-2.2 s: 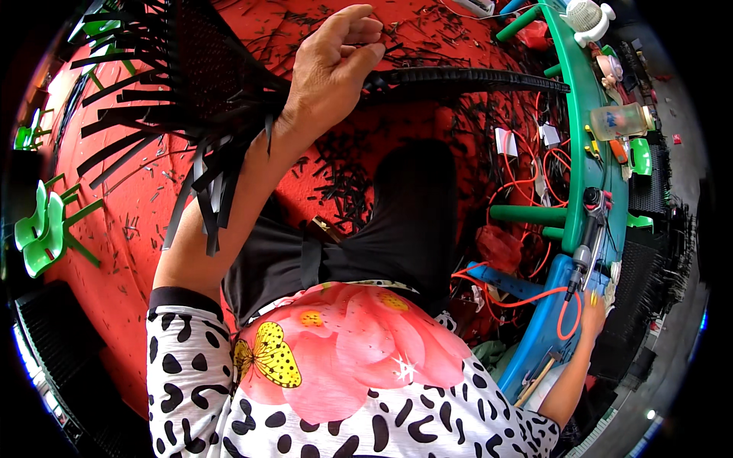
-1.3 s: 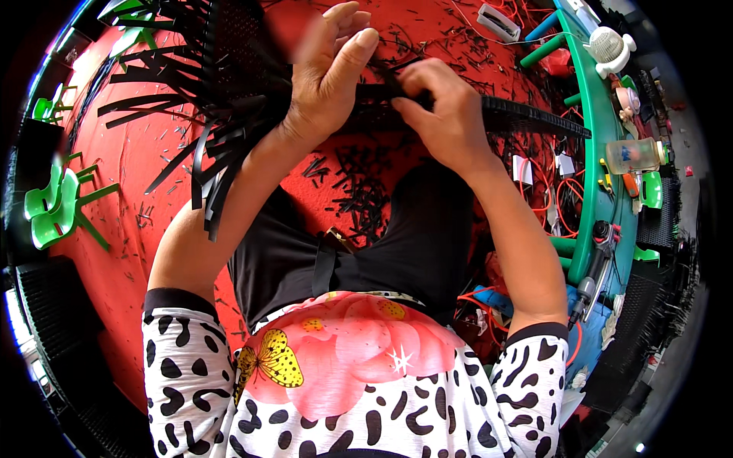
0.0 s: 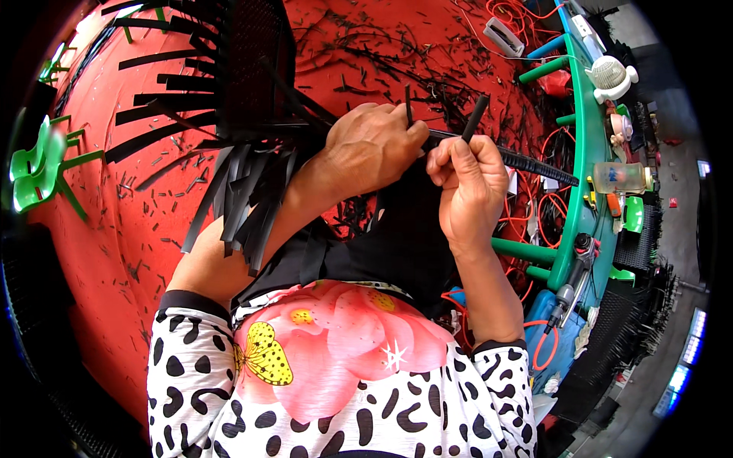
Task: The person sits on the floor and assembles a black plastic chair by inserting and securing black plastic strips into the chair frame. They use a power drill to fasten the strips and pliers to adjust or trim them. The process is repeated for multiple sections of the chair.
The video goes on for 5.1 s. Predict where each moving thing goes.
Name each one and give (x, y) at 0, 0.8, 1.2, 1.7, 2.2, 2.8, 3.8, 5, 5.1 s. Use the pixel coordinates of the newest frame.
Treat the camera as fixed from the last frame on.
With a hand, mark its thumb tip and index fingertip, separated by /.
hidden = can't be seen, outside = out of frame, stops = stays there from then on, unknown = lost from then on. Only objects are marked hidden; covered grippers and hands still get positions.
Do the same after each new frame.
black woven chair frame: (326, 132) (342, 128) (346, 125) (355, 121) (365, 118) (369, 108) (354, 115) (339, 127) (341, 124)
long black plastic strip: (472, 124) (484, 81) (461, 79) (430, 80) (416, 102) (418, 93) hidden (438, 123) (433, 118)
short black plastic strip: (409, 109) (413, 92) (395, 102) (410, 97) (410, 102) (401, 84) (409, 85) (397, 111) (396, 112)
left hand: (414, 150)/(412, 133) (414, 145)/(422, 125) (409, 139)/(419, 128) (410, 141)/(433, 121) (409, 136)/(435, 122) (404, 127)/(429, 115) (403, 129)/(429, 113) (401, 152)/(405, 134) (407, 151)/(405, 136)
right hand: (461, 138)/(455, 156) (475, 94)/(469, 116) (462, 61)/(460, 73) (421, 62)/(423, 73) (403, 88)/(408, 90) (426, 85)/(415, 81) (444, 132)/(447, 107) (444, 97)/(447, 104) (438, 88)/(440, 94)

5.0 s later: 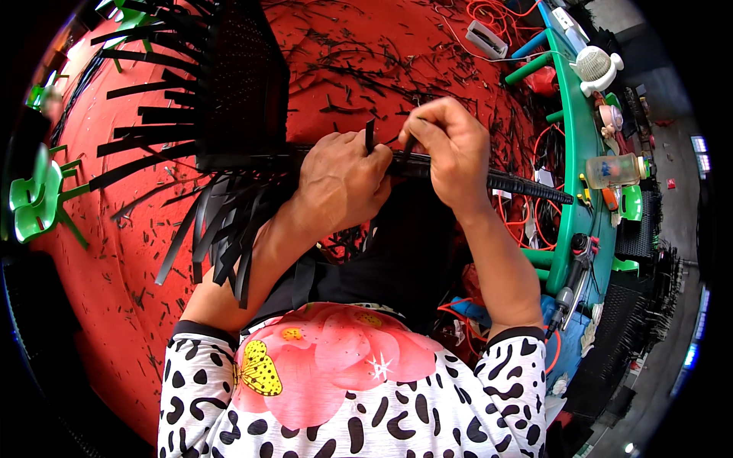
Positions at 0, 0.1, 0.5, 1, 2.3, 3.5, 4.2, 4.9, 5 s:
black woven chair frame: (315, 158) (316, 155) (323, 151) (368, 110) (352, 130) (349, 118) (396, 133) (421, 123) (427, 123)
long black plastic strip: (408, 147) (404, 139) (405, 130) hidden (423, 99) (431, 84) hidden hidden hidden
short black plastic strip: (370, 136) (368, 138) (372, 143) (356, 83) (405, 98) (418, 79) (369, 106) (357, 42) (362, 37)
gray pneumatic nail gun: (576, 273) (576, 273) (576, 273) (576, 273) (555, 222) (505, 184) (570, 277) (584, 275) (584, 275)
left hand: (377, 176)/(379, 159) (382, 175)/(379, 160) (389, 173)/(404, 147) (385, 124)/(391, 105) (415, 139)/(414, 120) (418, 120)/(418, 116) (381, 119)/(382, 101) (344, 57)/(367, 20) (350, 53)/(372, 9)
right hand: (412, 119)/(416, 126) (406, 110)/(409, 116) (388, 110)/(393, 113) (443, 82)/(452, 82) (536, 266)/(537, 260) (492, 245)/(478, 206) (559, 274)/(568, 273) (552, 366)/(563, 368) (530, 382)/(542, 384)

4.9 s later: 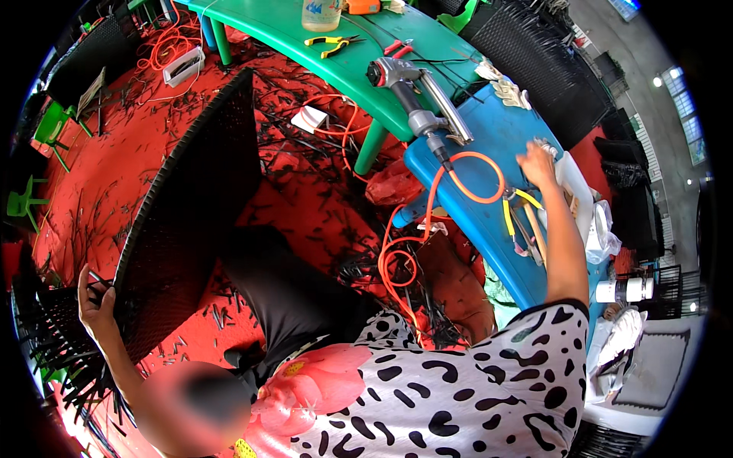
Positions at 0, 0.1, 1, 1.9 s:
black woven chair frame: (172, 235) (172, 231) (134, 318) (129, 329)
short black plastic strip: (99, 281) (95, 277) (111, 295) (117, 305)
yellow-handled cutting pliers: (517, 206) (516, 209) (205, 209) (133, 277)
left hand: (107, 294)/(85, 268) (105, 289)/(77, 263) (128, 299)/(80, 265) (133, 307)/(85, 271)
right hand: (510, 156)/(523, 142) (514, 190)/(527, 173) (276, 176)/(260, 143) (158, 254)/(139, 237)

